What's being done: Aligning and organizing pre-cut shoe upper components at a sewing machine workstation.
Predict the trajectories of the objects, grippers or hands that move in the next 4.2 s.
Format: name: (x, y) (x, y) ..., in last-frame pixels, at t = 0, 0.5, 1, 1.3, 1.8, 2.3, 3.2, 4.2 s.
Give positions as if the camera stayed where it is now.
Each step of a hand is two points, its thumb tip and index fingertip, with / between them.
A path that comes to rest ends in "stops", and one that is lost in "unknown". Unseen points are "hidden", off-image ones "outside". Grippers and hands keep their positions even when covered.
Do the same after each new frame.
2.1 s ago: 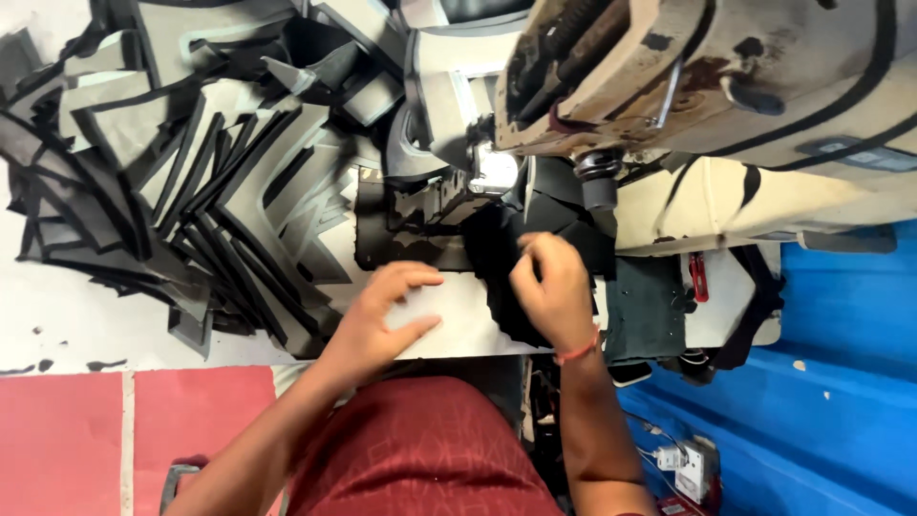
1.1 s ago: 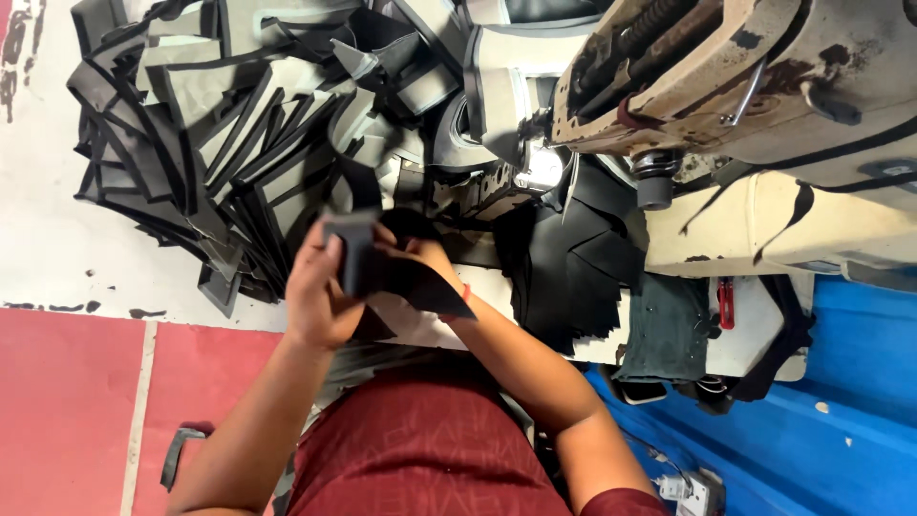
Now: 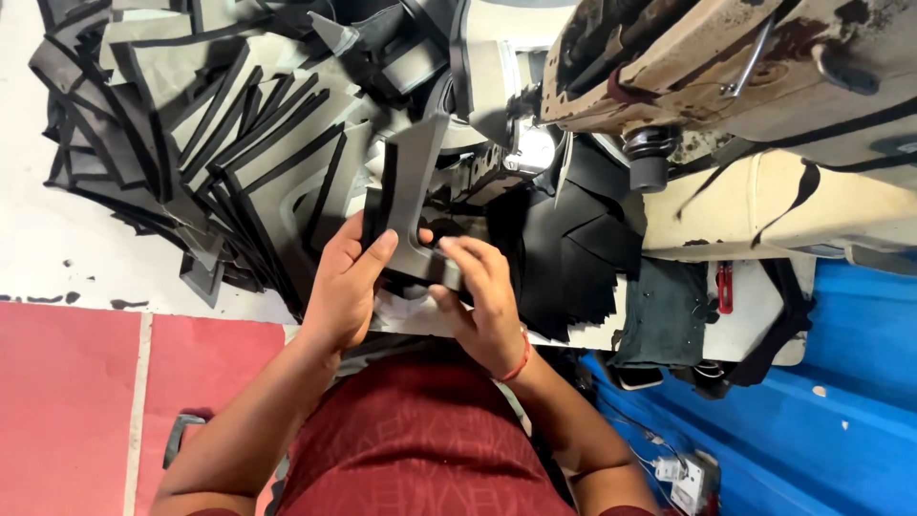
grey L-shaped shoe panel with black trim: (405, 236) (434, 275) (494, 277) (494, 273) (511, 235) (541, 161) (538, 97) (511, 52)
black lining piece: (378, 229) (403, 280) hidden hidden hidden hidden hidden hidden
left hand: (392, 237)/(408, 217) (417, 178)/(435, 166) (506, 191)/(503, 165) (504, 176)/(501, 156) (499, 204)/(500, 174) (508, 183)/(496, 164) (482, 129)/(477, 141) (468, 357)/(478, 347)
right hand: (434, 288)/(445, 245) (464, 293)/(462, 305) (503, 299)/(497, 312) (501, 294)/(497, 308) (529, 261)/(524, 277) (553, 184)/(545, 197) (524, 171)/(505, 185) (470, 228)/(474, 221)

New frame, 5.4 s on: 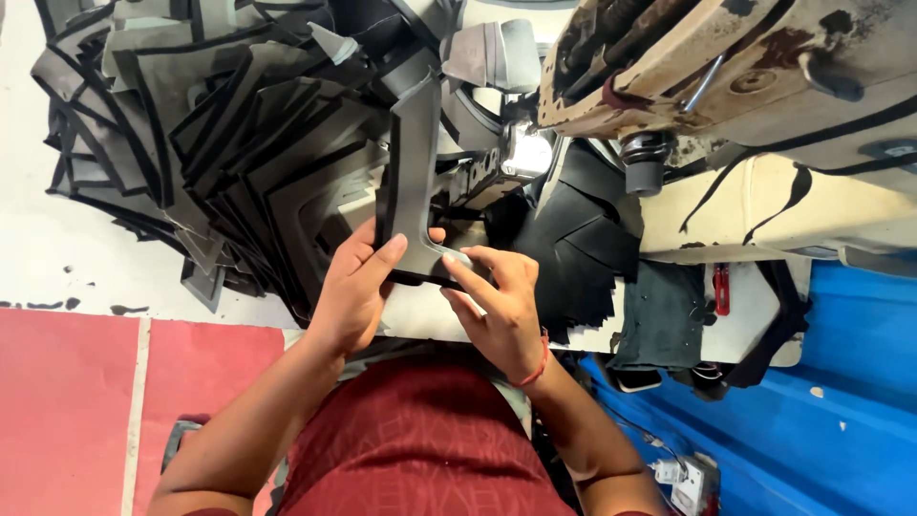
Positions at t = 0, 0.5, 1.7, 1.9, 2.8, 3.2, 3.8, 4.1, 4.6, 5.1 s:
grey L-shaped shoe panel with black trim: (411, 236) (402, 279) (479, 271) (487, 253) (500, 165) (514, 98) (514, 13) (489, 27) (456, 42) (448, 71)
left hand: (400, 238)/(421, 218) (387, 215)/(406, 195) (482, 197)/(495, 176) (485, 211)/(504, 189) (474, 199)/(468, 204) (476, 170)/(471, 177) (457, 205)/(455, 181) (406, 241)/(408, 231) (406, 234)/(406, 224) (422, 254)/(426, 242)
right hand: (447, 294)/(445, 260) (440, 292)/(439, 300) (506, 295)/(500, 307) (521, 273)/(518, 290) (517, 181)/(508, 199) (522, 180)/(505, 190) (564, 176)/(558, 171) (484, 135)/(507, 83) (512, 37)/(531, 7) (509, 252)/(528, 240)

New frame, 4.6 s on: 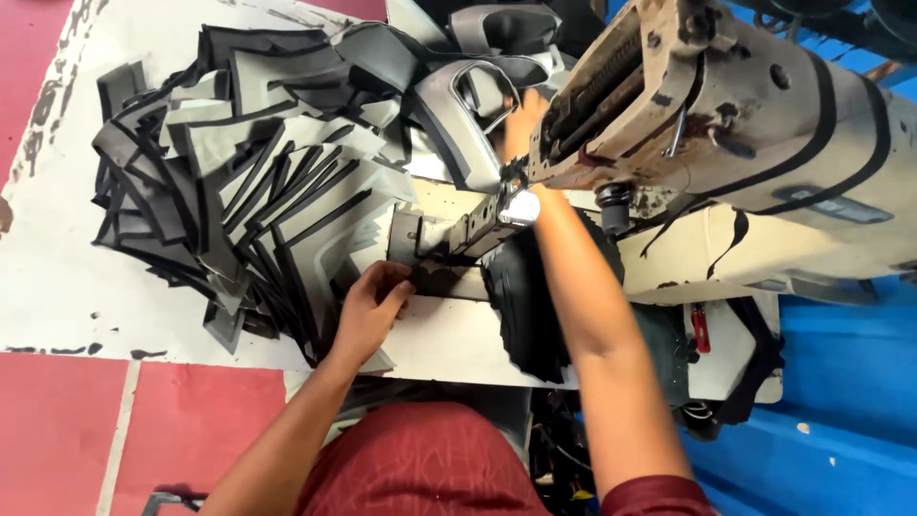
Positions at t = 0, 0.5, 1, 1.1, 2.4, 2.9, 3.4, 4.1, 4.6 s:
grey L-shaped shoe panel with black trim: (451, 115) (446, 144) stops
grey L-shaped shoe panel with black trim: hidden (303, 273) (303, 273) (303, 273) (297, 288) (373, 282) (383, 300) (394, 300) (448, 348)
black lining piece: hidden (534, 277) (530, 287) (530, 286) (447, 447) (370, 343) (363, 308) hidden hidden
left hand: (407, 286)/(407, 276) (422, 304)/(426, 293) (438, 321)/(444, 308) (438, 321)/(445, 308) (450, 475)/(453, 458) (337, 283)/(342, 282) (368, 288)/(388, 274) (384, 301)/(363, 249) (465, 277)/(466, 256)
right hand: (501, 110)/(517, 85) (503, 302)/(520, 290) (527, 306)/(533, 300) (531, 301)/(534, 299) (290, 331)/(308, 294) (399, 301)/(389, 278) (414, 349)/(406, 315) (422, 322)/(421, 324) (470, 369)/(470, 381)

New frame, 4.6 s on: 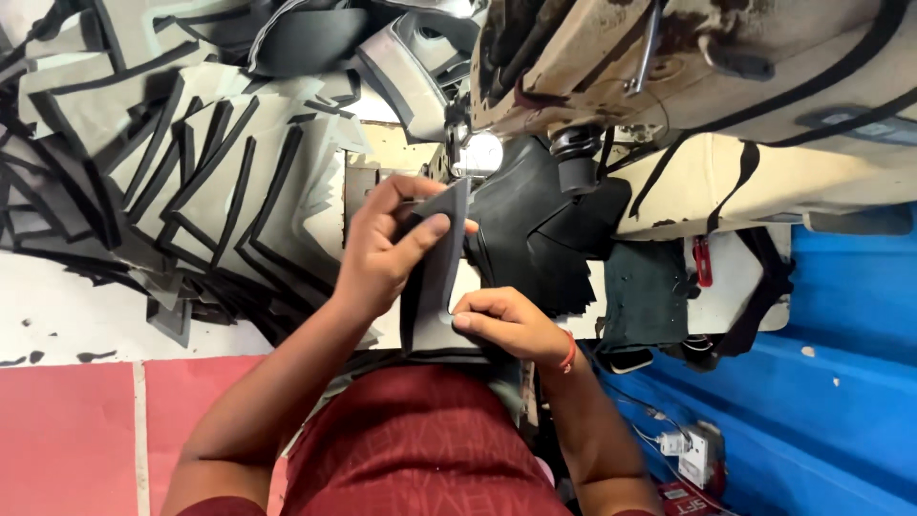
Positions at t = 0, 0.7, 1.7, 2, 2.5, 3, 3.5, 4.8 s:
grey L-shaped shoe panel with black trim: (433, 301) (445, 273) (449, 173) (447, 141) (425, 83) stops
grey L-shaped shoe panel with black trim: (284, 244) (284, 244) (284, 244) (284, 244) (284, 244) (284, 244) (284, 244) (341, 251)
black lining piece: hidden hidden hidden hidden hidden (512, 236) (510, 250) (330, 229)
left hand: (441, 221)/(441, 198) (448, 183)/(448, 163) (430, 217)/(423, 220) (427, 184)/(424, 189) (419, 172)/(422, 154) (452, 270)/(457, 252) (439, 281)/(443, 259) (334, 243)/(360, 225)
right hand: (459, 321)/(461, 334) (481, 289)/(479, 305) (471, 186)/(462, 200) (475, 183)/(457, 192) (422, 270)/(423, 273) (509, 242)/(515, 224) (527, 240)/(530, 238) (400, 296)/(394, 258)

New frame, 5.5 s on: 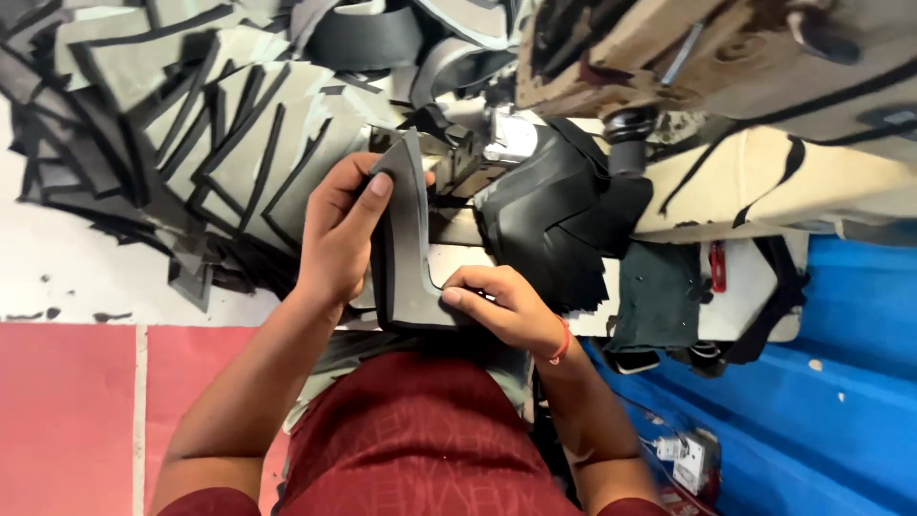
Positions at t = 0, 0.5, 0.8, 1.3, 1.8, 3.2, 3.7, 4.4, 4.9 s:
grey L-shaped shoe panel with black trim: (411, 287) (469, 288) (465, 272) (491, 215) (502, 161) (477, 1) (433, 21) (478, 175) (464, 180)
left hand: (383, 176)/(403, 175) (473, 183)/(475, 159) (469, 160)/(468, 130) (471, 229)/(474, 199) (477, 179)/(462, 177) (462, 80)/(462, 66) (429, 36)/(435, 2) (462, 204)/(496, 215) (433, 162)/(445, 140)
right hand: (448, 298)/(449, 306) (490, 308)/(484, 318) (488, 296)/(484, 310) (524, 228)/(522, 246) (510, 178)/(502, 190) outside unknown

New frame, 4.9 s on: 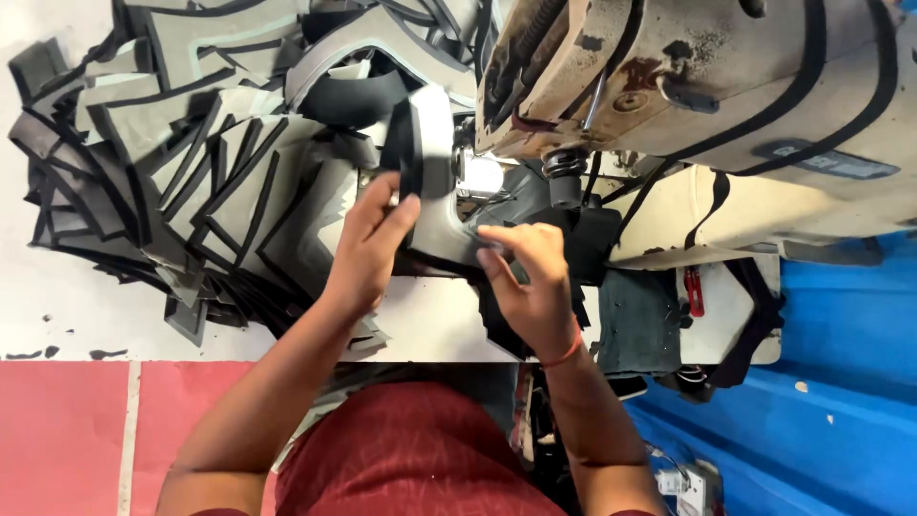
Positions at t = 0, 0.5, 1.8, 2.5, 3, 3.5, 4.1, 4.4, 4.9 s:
grey L-shaped shoe panel with black trim: (441, 222) (457, 226) (452, 187) (442, 121) (412, 99) stops
grey L-shaped shoe panel with black trim: (294, 251) (294, 251) (294, 251) (294, 251) (294, 251) (294, 251) (294, 251) (309, 261) (349, 278)
black lining piece: hidden hidden hidden hidden (503, 246) (421, 296) (432, 409) (422, 389) (388, 277)
left hand: (416, 204)/(428, 184) (440, 193)/(443, 199) (437, 182)/(441, 166) (450, 162)/(454, 157) (423, 185)/(420, 182) (418, 287)/(433, 283) (429, 441)/(445, 435) (414, 363)/(434, 352) (353, 257)/(375, 244)
right hand: (480, 256)/(482, 234) (498, 250)/(492, 233) (675, 265)/(679, 264) outside (592, 239)/(618, 229) (441, 309)/(441, 298) (333, 316)/(331, 273) (381, 289)/(379, 260) (411, 322)/(394, 289)

